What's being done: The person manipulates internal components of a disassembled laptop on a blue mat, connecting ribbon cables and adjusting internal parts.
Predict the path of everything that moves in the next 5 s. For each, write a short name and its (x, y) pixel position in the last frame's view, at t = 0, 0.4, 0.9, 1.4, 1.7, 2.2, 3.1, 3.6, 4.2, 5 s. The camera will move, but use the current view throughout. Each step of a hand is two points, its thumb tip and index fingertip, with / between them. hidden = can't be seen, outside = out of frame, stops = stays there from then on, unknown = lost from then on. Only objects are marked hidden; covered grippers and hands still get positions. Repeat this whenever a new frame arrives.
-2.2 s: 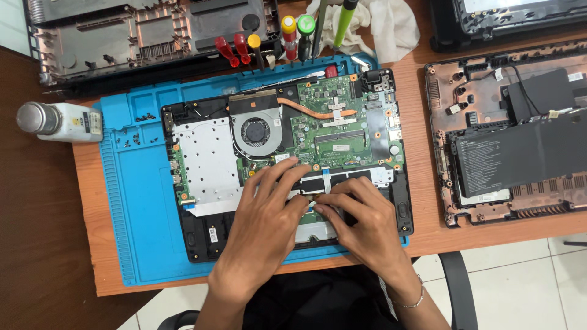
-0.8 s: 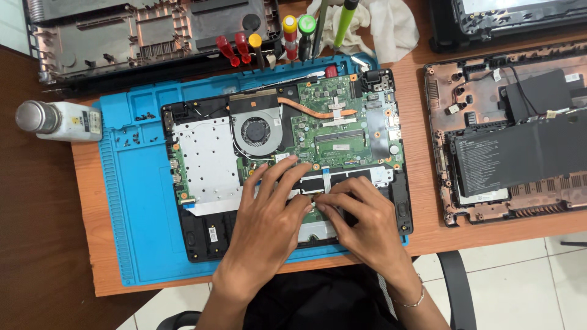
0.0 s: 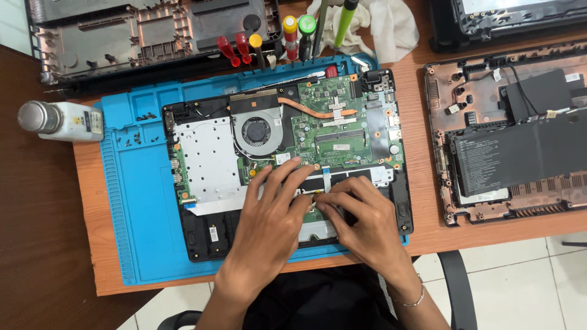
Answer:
left hand: (300, 209)/(304, 203) (305, 212)/(304, 202) (308, 213)/(305, 200) (294, 214)/(303, 202) (287, 224)/(302, 203) (303, 206)/(303, 190) (298, 206)/(305, 185) (303, 203)/(306, 182) (303, 207)/(306, 182) (306, 209)/(305, 185)
right hand: (321, 206)/(321, 197) (322, 207)/(320, 197) (322, 206)/(321, 197) (323, 207)/(321, 198) (325, 207)/(322, 197) (333, 207)/(327, 196) (334, 207)/(327, 195) (345, 220)/(344, 195) (343, 201)/(345, 192) (346, 209)/(342, 198)

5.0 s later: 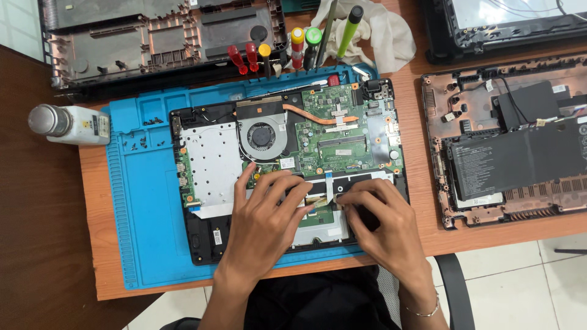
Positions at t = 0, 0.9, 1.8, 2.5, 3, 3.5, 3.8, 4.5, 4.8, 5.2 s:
left hand: (309, 209)/(308, 185) (311, 215)/(315, 203) (310, 202)/(309, 189) (306, 201)/(306, 195) (293, 207)/(311, 200) (298, 211)/(306, 201) (294, 213)/(308, 202) (294, 217)/(307, 202) (292, 219)/(304, 206) (315, 213)/(303, 203)
right hand: (348, 209)/(344, 198) (347, 204)/(345, 195) (341, 194)/(344, 188) (339, 204)/(334, 193) (341, 204)/(339, 195) (323, 205)/(336, 194) (326, 205)/(332, 195) (323, 205)/(331, 201) (328, 215)/(325, 203) (330, 219)/(323, 202)

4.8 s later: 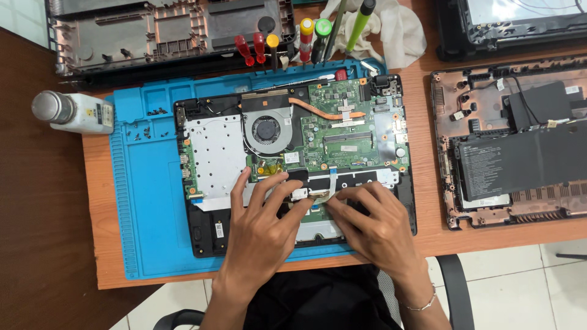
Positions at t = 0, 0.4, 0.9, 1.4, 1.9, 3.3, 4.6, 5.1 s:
left hand: (296, 215)/(308, 202) (319, 210)/(307, 199) (318, 207)/(312, 200) (316, 203)/(313, 200) (321, 201)/(315, 199) (296, 222)/(308, 209) (317, 229)/(315, 215) (313, 228)/(314, 209)
right hand: (332, 211)/(330, 199) (334, 216)/(328, 198) (334, 215)/(327, 195) (335, 212)/(327, 195) (336, 210)/(329, 194) (346, 216)/(332, 201) (349, 214)/(342, 184) (353, 213)/(343, 198)

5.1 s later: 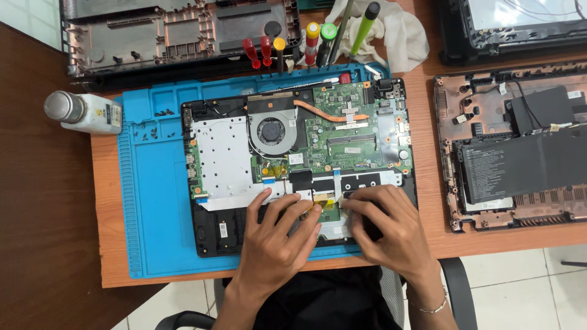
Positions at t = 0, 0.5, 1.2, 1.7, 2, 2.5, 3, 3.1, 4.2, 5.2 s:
left hand: (316, 229)/(318, 210) (311, 219)/(320, 202) (311, 200)/(311, 188) (312, 203)/(309, 194) (311, 204)/(311, 194) (311, 209)/(310, 190) (311, 204)/(309, 191) (311, 204)/(309, 190) stops
right hand: (356, 215)/(346, 200) (351, 217)/(343, 199) (351, 223)/(331, 201) (337, 213)/(336, 199) (344, 213)/(333, 198) (331, 210)/(335, 196) (344, 216)/(330, 196) (345, 216)/(331, 195) (342, 210)/(326, 197) (341, 209)/(326, 194)

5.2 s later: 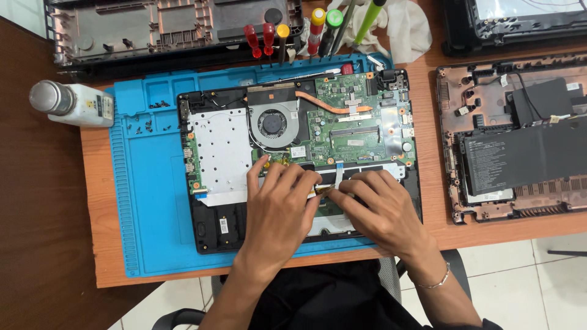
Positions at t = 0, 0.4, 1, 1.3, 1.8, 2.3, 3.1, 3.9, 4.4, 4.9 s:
left hand: (317, 197)/(317, 180) (320, 209)/(319, 183) (319, 200)/(322, 184) (320, 200)/(322, 183) (316, 195)/(320, 180) (318, 191)/(318, 179) (316, 199)/(317, 176) (313, 196)/(318, 174) stops
right hand: (347, 202)/(332, 187) (346, 201)/(333, 185) (347, 210)/(339, 193) (344, 207)/(334, 190) (349, 212)/(333, 194) (354, 212)/(329, 196) (354, 211)/(330, 197) (352, 213)/(330, 198) (352, 212)/(332, 199) (355, 214)/(336, 197)

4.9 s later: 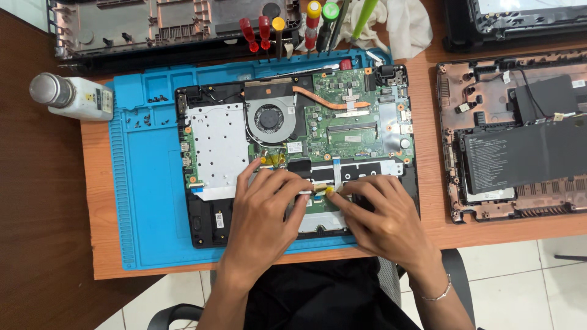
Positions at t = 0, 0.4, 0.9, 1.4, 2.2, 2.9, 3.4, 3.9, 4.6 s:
black laptop battery: (527, 155) (527, 155) (527, 155) (527, 155) (527, 155) (527, 155) (527, 155) (527, 155) (507, 160)
left hand: (305, 197)/(308, 187) (306, 204)/(311, 188) (303, 217)/(320, 193) (322, 231)/(318, 193) (317, 229)/(313, 201) (314, 219)/(311, 192) (309, 202)/(312, 187) (346, 174)/(341, 178) (464, 177)/(462, 133)
right hand: (349, 212)/(330, 195) (350, 213)/(328, 194) (356, 210)/(342, 191) (349, 211)/(337, 187) (350, 209)/(339, 186) (356, 208)/(348, 191) (367, 212)/(360, 205) (439, 182)/(445, 172) outside

